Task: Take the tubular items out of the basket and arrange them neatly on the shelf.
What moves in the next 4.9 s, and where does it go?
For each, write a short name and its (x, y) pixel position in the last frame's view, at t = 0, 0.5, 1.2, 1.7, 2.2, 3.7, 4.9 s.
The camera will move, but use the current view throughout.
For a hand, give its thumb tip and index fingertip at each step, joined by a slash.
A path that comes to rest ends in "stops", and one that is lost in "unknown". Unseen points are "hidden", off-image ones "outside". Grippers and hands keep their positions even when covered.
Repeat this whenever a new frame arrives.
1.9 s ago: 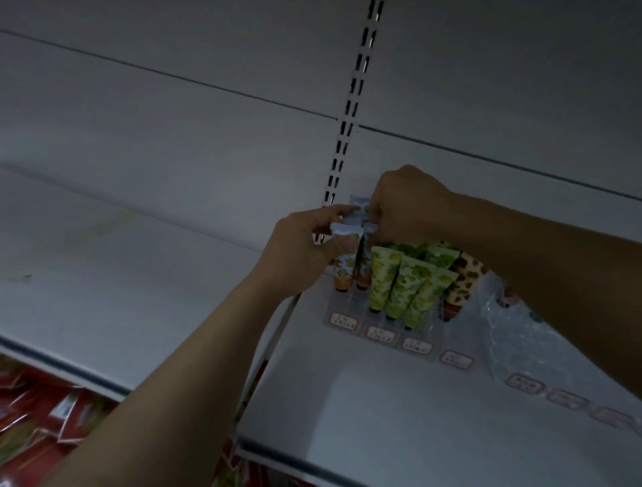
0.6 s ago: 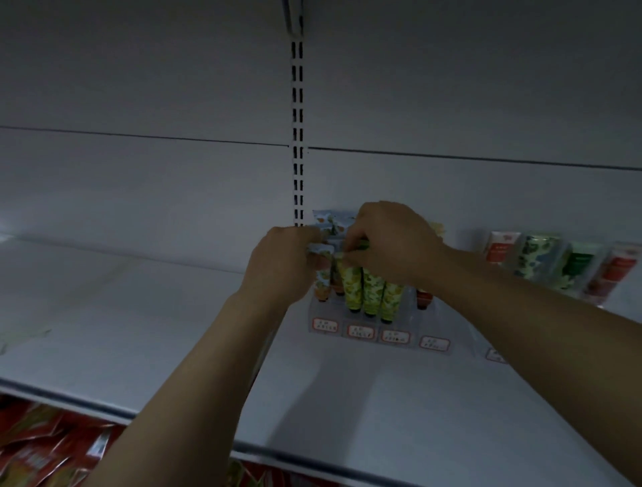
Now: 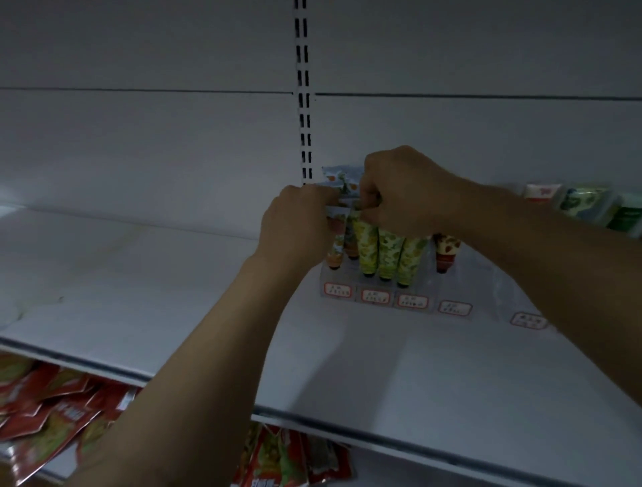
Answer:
light blue tube with orange print: (336, 239) (336, 252) (335, 246) stops
light blue tube with orange print: (352, 236) (352, 240) (397, 281) hidden hidden hidden hidden
left hand: (331, 214)/(335, 206) (341, 219)/(336, 211) outside/(417, 413) outside outside outside outside
right hand: (364, 205)/(376, 208) (365, 208)/(374, 212) outside/(461, 415) outside outside outside outside

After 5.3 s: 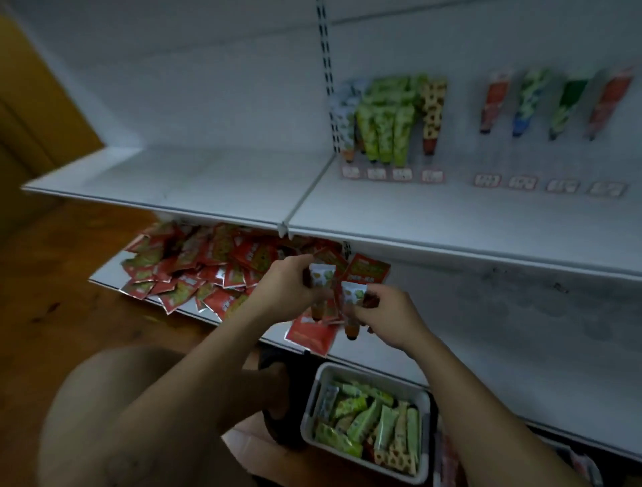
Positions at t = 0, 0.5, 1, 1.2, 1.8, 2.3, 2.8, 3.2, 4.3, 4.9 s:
light blue tube with orange print: (320, 289) (320, 154) (331, 98) (330, 103) (330, 115) (326, 114) (334, 110) (332, 110) (316, 111) (336, 125)
light blue tube with orange print: (352, 307) (365, 165) (345, 101) (348, 110) (347, 117) (347, 119) (359, 119) (358, 126) (360, 134) (359, 128)
left hand: (332, 293)/(317, 285) (333, 134)/(320, 142) (327, 101)/(337, 89) (341, 114)/(346, 106) (341, 113)/(345, 106) (338, 111)/(332, 116) (343, 110)/(339, 108) (341, 109)/(340, 110) (324, 98)/(326, 91) (341, 120)/(335, 108)
right hand: (345, 305)/(357, 309) (350, 146)/(371, 143) (336, 87)/(349, 84) (339, 97)/(352, 93) (341, 104)/(346, 100) (341, 100)/(344, 94) (351, 99)/(351, 92) (350, 112)/(346, 94) (354, 121)/(356, 112) (356, 119)/(353, 104)

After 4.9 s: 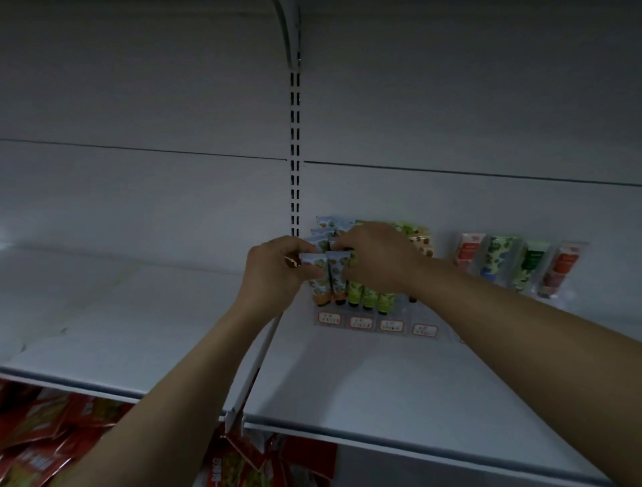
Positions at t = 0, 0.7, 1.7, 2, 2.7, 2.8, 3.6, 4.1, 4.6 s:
light blue tube with orange print: (317, 277) (325, 283) (333, 284) (327, 287) (328, 289) (327, 288) stops
left hand: (322, 271)/(317, 259) (327, 277)/(325, 269) (335, 271)/(330, 267) (321, 277)/(313, 275) (326, 273)/(318, 266) (325, 275)/(317, 270) (328, 269)/(321, 265) (318, 272)/(320, 270) (313, 273)/(319, 269)
right hand: (337, 268)/(330, 248) (347, 254)/(338, 249) (354, 253)/(343, 250) (350, 253)/(343, 250) (348, 254)/(342, 251) (350, 253)/(345, 251) (347, 250)/(353, 255) (343, 252)/(342, 247) (347, 251)/(344, 252)

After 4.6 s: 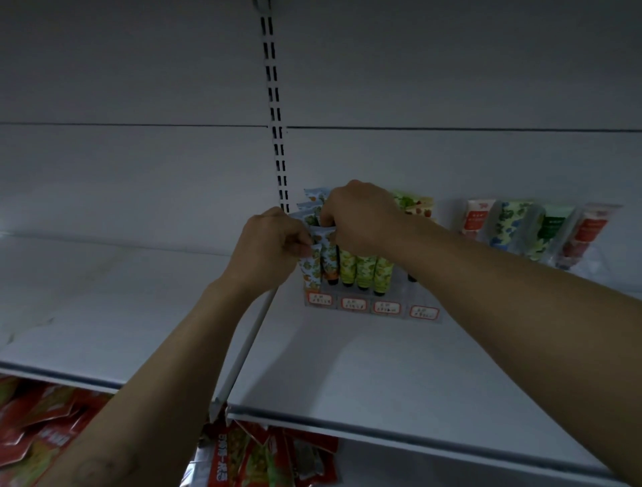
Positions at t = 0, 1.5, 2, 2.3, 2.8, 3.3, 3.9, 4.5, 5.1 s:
yellow-green patterned tube: hidden outside outside outside hidden hidden outside outside (381, 371)
green patterned tube: hidden hidden hidden hidden hidden hidden outside outside (451, 366)
left hand: (301, 252)/(307, 248) outside outside outside outside outside outside outside (366, 350)/(351, 361)
right hand: (336, 227)/(334, 228) outside outside outside outside outside outside outside (467, 336)/(455, 275)

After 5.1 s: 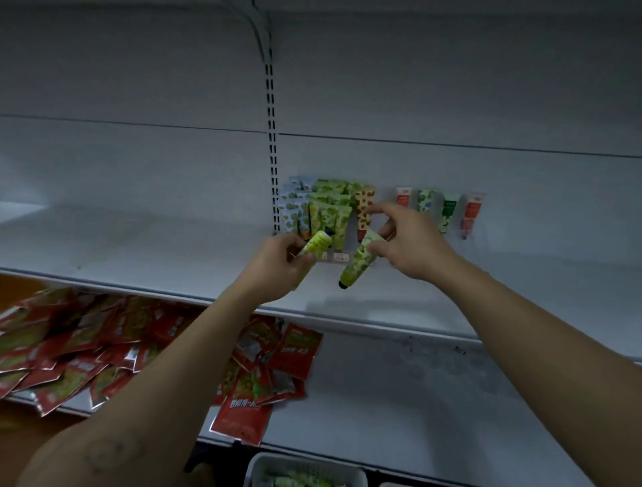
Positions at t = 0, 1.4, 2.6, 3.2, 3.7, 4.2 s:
yellow-green patterned tube: (316, 244) (315, 210) (312, 223) (323, 230) (327, 236) (326, 237)
green patterned tube: (359, 260) (341, 233) stops
left hand: (314, 250)/(307, 258) (323, 209)/(314, 189) (320, 220)/(313, 206) (329, 225)/(328, 205) (331, 225)/(329, 213) (329, 229)/(326, 216)
right hand: (366, 242)/(363, 213) (337, 208)/(338, 205) (334, 212)/(334, 207) stops

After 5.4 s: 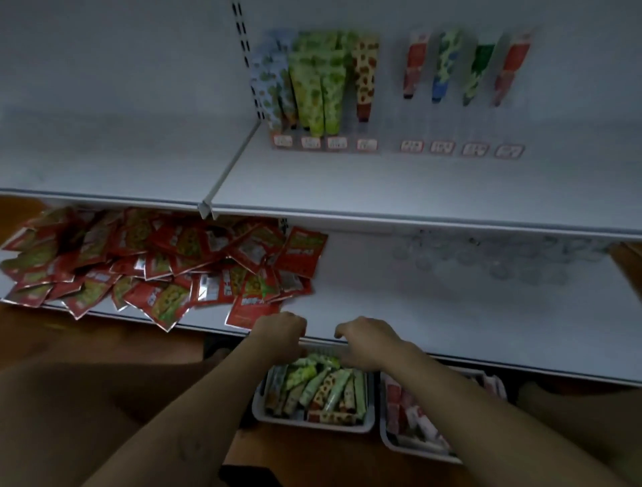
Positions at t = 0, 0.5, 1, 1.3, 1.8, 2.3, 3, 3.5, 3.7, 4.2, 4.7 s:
yellow-green patterned tube: (300, 376) (305, 375) (309, 375) (311, 375) (307, 359) (294, 360) (291, 305) (262, 120) (258, 62) (284, 85) (282, 83)
green patterned tube: hidden hidden hidden hidden (327, 388) (312, 382) (309, 337) (293, 171) (315, 97) (333, 92) (353, 86)
left hand: (309, 350)/(303, 330) (301, 376)/(300, 365) (305, 387)/(305, 371) (310, 380)/(303, 375) (303, 358)/(298, 352) (298, 368)/(287, 358) (299, 305)/(288, 300) (283, 120)/(266, 123) (279, 68)/(261, 58) (295, 94)/(288, 71) (295, 94)/(285, 83)
right hand: (340, 356)/(337, 334) (358, 384)/(351, 384) (344, 384)/(338, 377) (351, 384)/(349, 388) (351, 386)/(353, 391) (328, 399)/(331, 406) (299, 328)/(303, 332) (281, 153)/(294, 157) (302, 80)/(308, 69) (320, 77)/(336, 56) (340, 69)/(352, 52)

